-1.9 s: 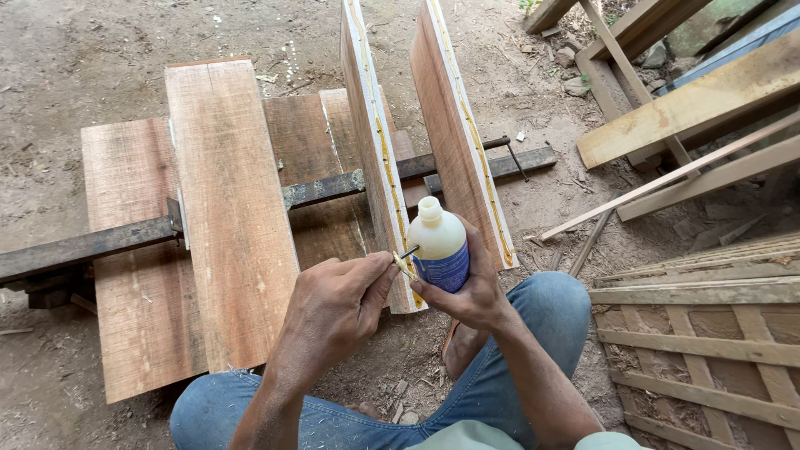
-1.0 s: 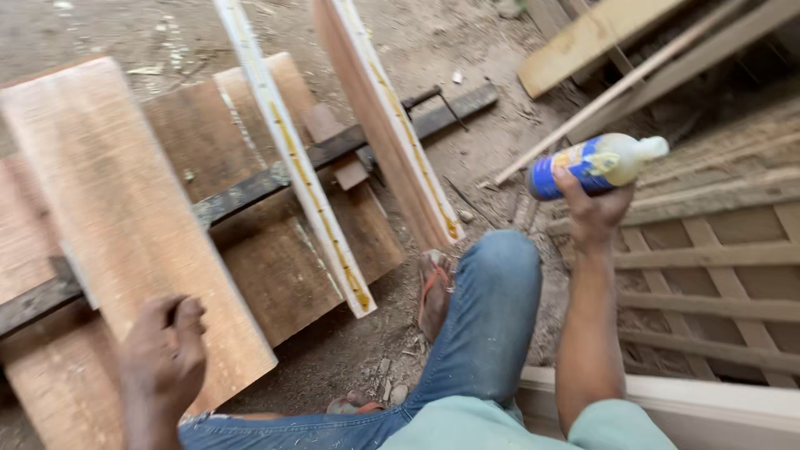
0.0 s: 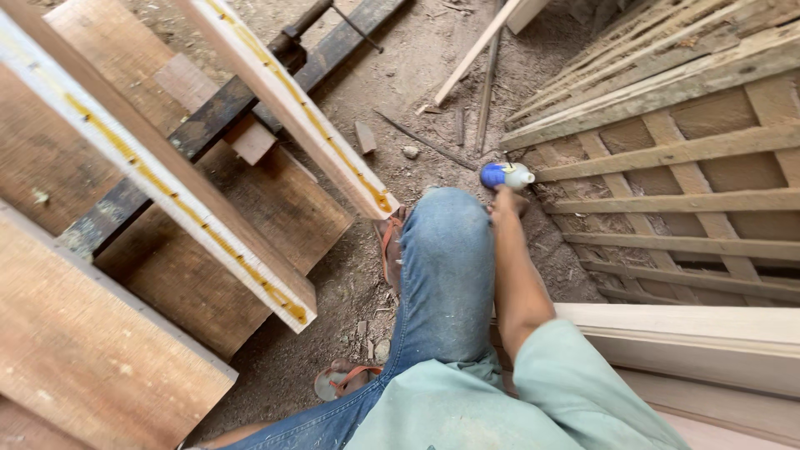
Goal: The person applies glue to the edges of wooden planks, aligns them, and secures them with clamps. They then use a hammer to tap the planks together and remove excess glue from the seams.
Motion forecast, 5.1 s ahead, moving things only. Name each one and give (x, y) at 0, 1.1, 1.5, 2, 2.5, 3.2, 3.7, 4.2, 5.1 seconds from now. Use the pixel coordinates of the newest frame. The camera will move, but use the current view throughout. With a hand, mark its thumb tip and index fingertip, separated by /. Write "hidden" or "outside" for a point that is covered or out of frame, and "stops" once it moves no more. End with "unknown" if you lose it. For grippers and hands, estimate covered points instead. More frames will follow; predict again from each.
dark-streaked wooden plank: (150, 175) (144, 207) (97, 262) (86, 289) (105, 283) (115, 284) (101, 302) (121, 258) (110, 268)
left hand: (106, 420)/(96, 418) (216, 415)/(229, 417) (205, 422)/(221, 413) (204, 416)/(223, 397) (203, 417)/(223, 397) (203, 416)/(224, 399) (206, 412)/(222, 397) (204, 413)/(219, 398) (215, 396)/(227, 389)
right hand: (500, 183)/(511, 188) (242, 239)/(231, 270) (213, 266)/(240, 282) (212, 271)/(248, 285) (216, 270)/(250, 281) (213, 269)/(248, 278) (214, 272)/(247, 289) (233, 247)/(261, 266) (219, 256)/(247, 271)

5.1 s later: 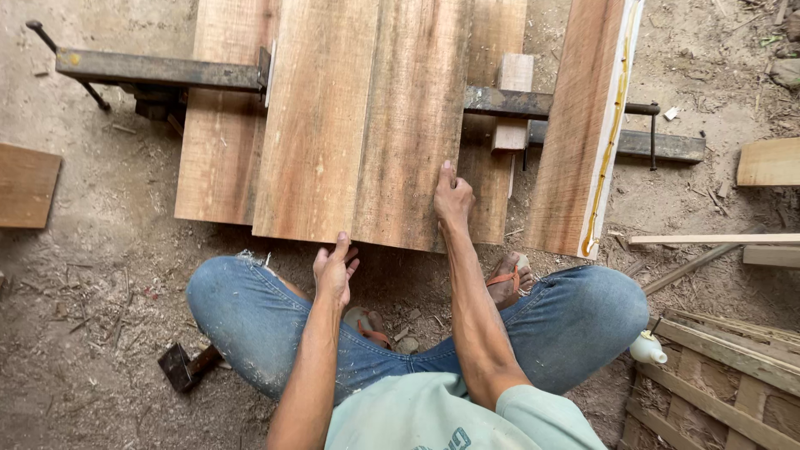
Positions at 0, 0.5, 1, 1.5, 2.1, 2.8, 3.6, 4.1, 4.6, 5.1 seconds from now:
dark-streaked wooden plank: (414, 103) (415, 105) (416, 106) (402, 93) (401, 89) (397, 86) (399, 106) (399, 104) (402, 101) (399, 76)
pinkish wooden plank with knot: (590, 110) (590, 110) (590, 110) (590, 110) (549, 89) (506, 87) (499, 106) (497, 107) (499, 117) (521, 119)
left hand: (343, 236)/(341, 238) (346, 239)/(348, 240) (340, 242)/(342, 242) (352, 237)/(361, 233) (358, 235)/(361, 232) (361, 232)/(368, 236) (360, 237)/(366, 241) (363, 234)/(369, 239) (367, 231)/(371, 236) (364, 222)/(369, 223)
right hand: (447, 164)/(444, 191) (444, 165)/(446, 188) (435, 179)/(458, 183) (646, 130)/(635, 139) (544, 160)/(515, 175) (544, 162)/(534, 200) (536, 168)/(532, 204) (536, 173)/(530, 207) (539, 181)/(534, 215) (565, 174)/(555, 210)

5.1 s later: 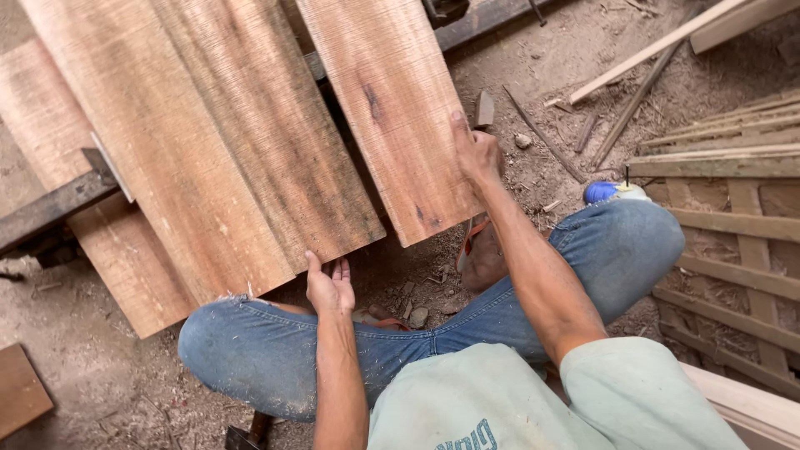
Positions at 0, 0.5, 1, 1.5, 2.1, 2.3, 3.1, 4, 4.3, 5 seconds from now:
dark-streaked wooden plank: (262, 106) (259, 94) (266, 104) (273, 133) (270, 144) (266, 135) (269, 120) (274, 119) (279, 119) (290, 136)
pinkish wooden plank with knot: (388, 90) (383, 79) (379, 78) (374, 95) (363, 101) (358, 94) (353, 72) (362, 67) (368, 55) (360, 64)
small wooden block: (484, 110) (484, 110) (484, 110) (484, 110) (484, 110) (481, 127) (414, 20) (410, 20) (419, 9) (402, 13)
metal clamp screw with handle: (535, 9) (535, 9) (535, 9) (535, 9) (535, 9) (535, 9) (535, 9) (535, 9) (535, 9) outside
left hand: (306, 254)/(316, 250) (304, 255)/(315, 250) (311, 257)/(324, 250) (375, 246)/(380, 247) (382, 249)/(381, 247) (384, 246)/(382, 245) (385, 237)/(384, 244) (386, 239)/(387, 235) (387, 228)/(387, 226) (377, 226)/(378, 225)
right hand: (458, 118)/(468, 153) (456, 114)/(466, 148) (449, 108)/(461, 141) (440, 119)/(454, 148) (483, 117)/(495, 122) (475, 126)/(492, 124) (405, 35)/(419, 21) (419, 53)/(411, 2) (426, 37)/outside (513, 4)/(513, 4)

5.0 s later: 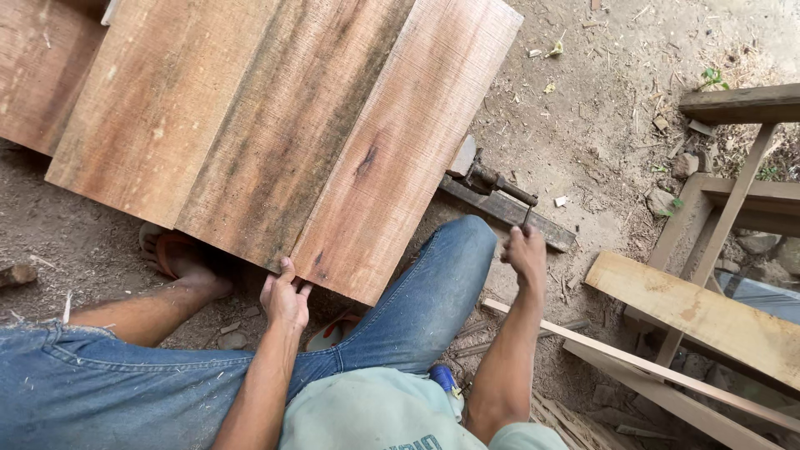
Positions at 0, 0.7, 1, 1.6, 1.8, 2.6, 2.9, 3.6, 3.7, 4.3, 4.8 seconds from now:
dark-streaked wooden plank: (300, 125) (302, 113) (303, 112) (313, 115) (316, 109) (306, 105) (307, 107) (308, 108) (310, 106) (307, 110) (316, 111)
right hand: (518, 228)/(519, 225) (574, 180)/(564, 179) (545, 171)/(524, 182) (481, 107)/(474, 132) (472, 100)/(462, 128) (471, 95)/(460, 133) (473, 96)/(462, 133) (465, 98)/(461, 134) (469, 99)/(460, 133) (473, 96)/(465, 132) (543, 184)/(522, 202)

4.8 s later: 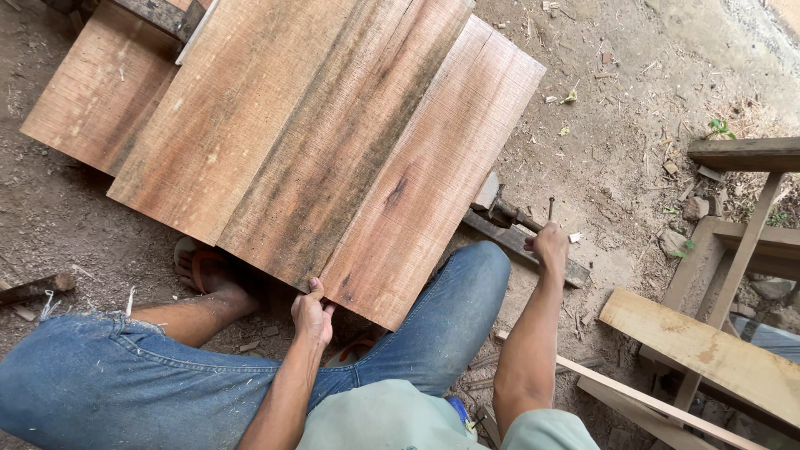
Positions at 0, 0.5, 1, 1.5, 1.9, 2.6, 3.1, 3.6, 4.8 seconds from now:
dark-streaked wooden plank: (344, 143) (343, 143) (342, 143) (343, 144) (332, 156) (339, 149) (336, 147) (337, 148) (338, 140)
metal clamp screw with handle: (542, 230) (549, 234) (553, 235) (558, 234) (543, 231) stops
left hand: (315, 277)/(316, 280) (315, 279)/(315, 279) (316, 278)/(315, 280) (320, 279)/(319, 283) (315, 277)/(320, 287) (322, 273)/(317, 278) (329, 266)/(320, 285) (334, 270)/(311, 286) (317, 269)/(330, 265)
right hand: (558, 219)/(537, 236) (552, 244)/(541, 248) (574, 246)/(558, 253) (573, 242)/(566, 236) (564, 210)/(578, 214) (530, 159)/(536, 162) (495, 126)/(484, 154) stops

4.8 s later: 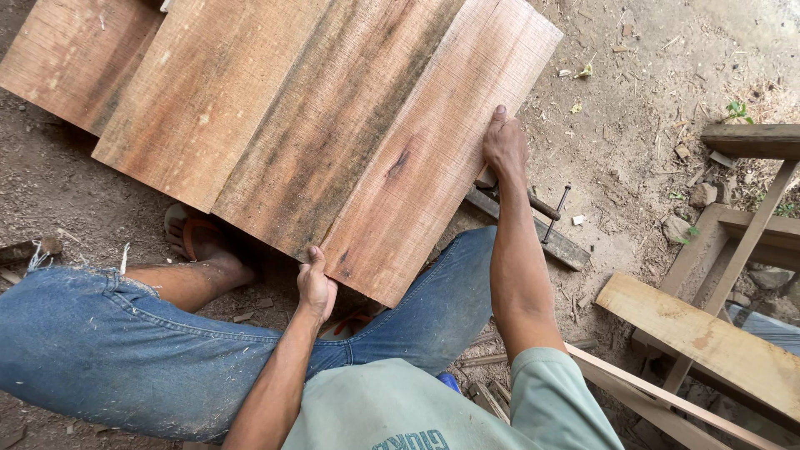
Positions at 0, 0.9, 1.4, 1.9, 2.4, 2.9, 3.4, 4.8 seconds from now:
dark-streaked wooden plank: (340, 112) (339, 107) (338, 102) (342, 106) (338, 106) (334, 100) (335, 101) (284, 87)
pinkish wooden plank with knot: (438, 143) (437, 144) (435, 142) (433, 145) (436, 142) (433, 137) (434, 139) (416, 146)
metal clamp screw with handle: (555, 215) (555, 215) (555, 215) (555, 215) (555, 214) (557, 212) (555, 213) (500, 193)
left hand: (312, 246)/(326, 243) (305, 247)/(316, 244) (304, 244)/(312, 243) (309, 244)/(313, 242) (307, 244)/(314, 241) (306, 242)/(310, 241) (305, 243)/(309, 242) (136, 12)/(133, 3)
right hand: (500, 108)/(490, 138) (506, 112)/(495, 134) (502, 109)/(492, 134) (506, 107)/(497, 136) (550, 220)/(534, 231) (568, 230)/(553, 248) (582, 198)/(568, 200) (536, 142)/(547, 139)

